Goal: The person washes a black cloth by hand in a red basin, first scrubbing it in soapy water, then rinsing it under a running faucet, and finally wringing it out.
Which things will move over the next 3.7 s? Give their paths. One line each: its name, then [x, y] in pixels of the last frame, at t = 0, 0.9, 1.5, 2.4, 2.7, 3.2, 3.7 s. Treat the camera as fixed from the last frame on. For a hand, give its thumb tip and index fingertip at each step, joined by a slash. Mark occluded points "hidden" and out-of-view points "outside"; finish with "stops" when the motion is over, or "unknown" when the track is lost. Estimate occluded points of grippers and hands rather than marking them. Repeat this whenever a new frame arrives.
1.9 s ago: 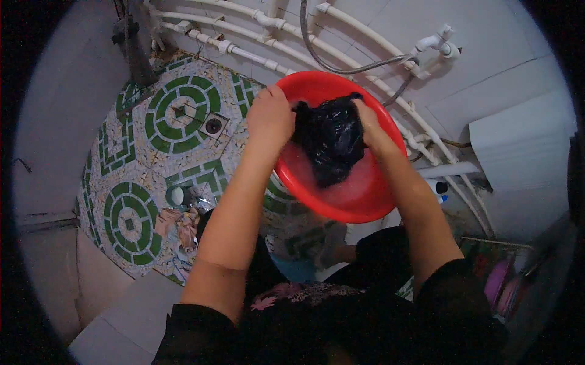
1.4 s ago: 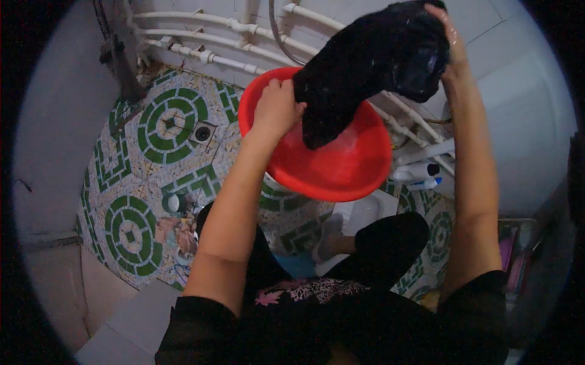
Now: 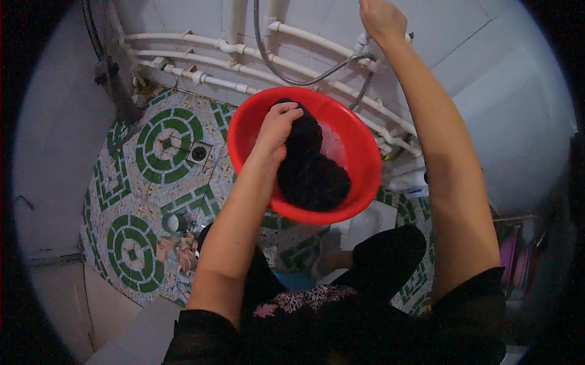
black cloth: [306, 164] [327, 131] [311, 154] [320, 144] [302, 129] [357, 69] [324, 55]
left hand: [303, 111]/[299, 105] [316, 121]/[305, 116] [306, 113]/[298, 102] [334, 119]/[308, 85] [291, 68]/[289, 58] unknown
right hand: [364, 6]/[370, 2] [353, 90]/[345, 88] [335, 99]/[337, 94] [351, 85]/[337, 75] [344, 112]/[340, 96] [324, 146]/[340, 107] [291, 126]/[295, 115]

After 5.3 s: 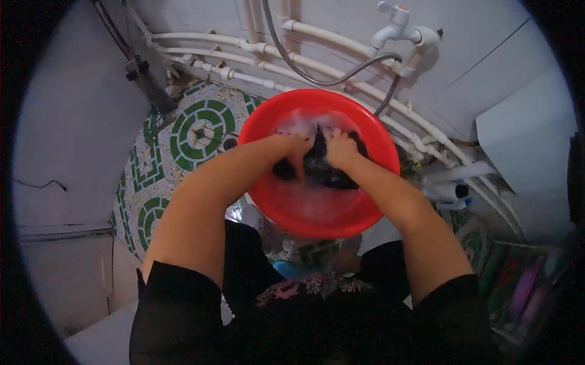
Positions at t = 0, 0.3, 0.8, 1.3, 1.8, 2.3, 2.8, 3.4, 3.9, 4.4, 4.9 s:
black cloth: [320, 161] [324, 157] [321, 159] [325, 157] [351, 136] [350, 136] [336, 154] [334, 169] [335, 164] [352, 169] [322, 167]
left hand: [298, 175]/[312, 144] [316, 170]/[319, 141] [316, 166]/[315, 131] [311, 172]/[311, 151] [351, 119]/[343, 52] [366, 102]/[370, 55] [334, 88]/[334, 95] [367, 119]/[371, 113] [377, 98]/[363, 93] [385, 103]/[383, 102] [366, 102]/[360, 83]
right hand: [330, 151]/[326, 132] [342, 162]/[333, 128] [321, 168]/[321, 137] [340, 153]/[337, 130] [396, 85]/[382, 53] [431, 88]/[428, 50] [340, 129]/[330, 125] [326, 137]/[321, 130] [345, 124]/[341, 119] [357, 130]/[336, 136] [317, 122]/[318, 116]

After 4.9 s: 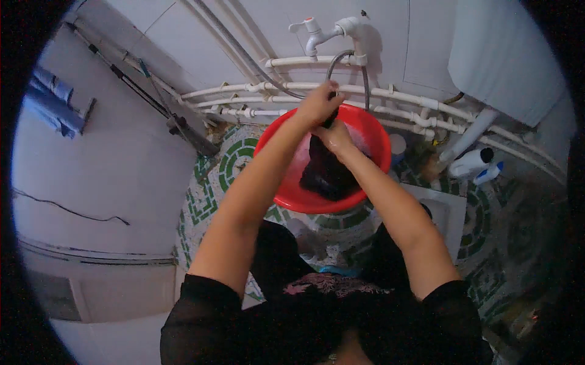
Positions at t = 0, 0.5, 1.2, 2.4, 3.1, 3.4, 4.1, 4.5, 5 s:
black cloth: [325, 160] [319, 103] [325, 113] [365, 141] [352, 155] [346, 162] [353, 159] [362, 156] [351, 160]
left hand: [340, 97]/[334, 85] [333, 131]/[311, 109] [316, 129]/[322, 120] [280, 127]/[276, 116] [316, 103]/[313, 96] [333, 127]/[322, 116] [299, 95]/[304, 92] [338, 105]/[333, 103] [318, 122]/[316, 118]
right hand: [310, 125]/[314, 122] [321, 78]/[302, 88] [344, 107]/[336, 101] [348, 111]/[331, 114] [318, 133]/[309, 141] [319, 143]/[312, 146] [318, 129]/[304, 142] [324, 129]/[319, 131] [317, 139]/[311, 138]

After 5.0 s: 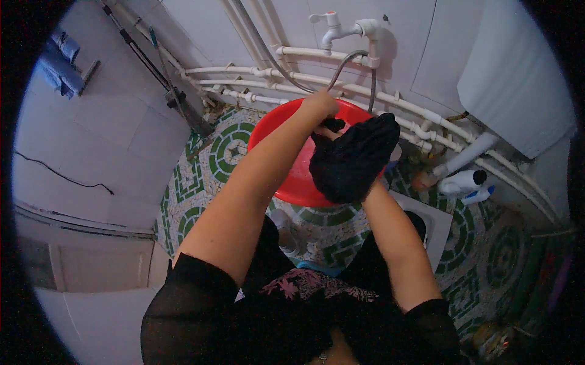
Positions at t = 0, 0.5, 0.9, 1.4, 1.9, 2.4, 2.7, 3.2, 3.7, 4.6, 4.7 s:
black cloth: [353, 157] [360, 149] [363, 147] [356, 153] [348, 151] [349, 152] [346, 152] [347, 148] [360, 155] [362, 115] [365, 113]
left hand: [327, 114]/[325, 110] [294, 78]/[325, 81] [290, 71]/[325, 73] [357, 104]/[350, 99] [349, 107]/[352, 104] [352, 106]/[349, 104] [348, 107]/[348, 103] [385, 88]/[378, 73] [410, 167]/[416, 146] [317, 110]/[309, 110] [318, 104]/[316, 107]
right hand: [325, 129]/[319, 127] [336, 112]/[321, 129] [342, 107]/[330, 123] [331, 123]/[320, 133] [318, 121]/[310, 128] [318, 118]/[310, 125] [317, 118]/[308, 124] [321, 117]/[313, 122] [333, 114]/[324, 118] [399, 98]/[386, 93] [401, 95]/[387, 93]

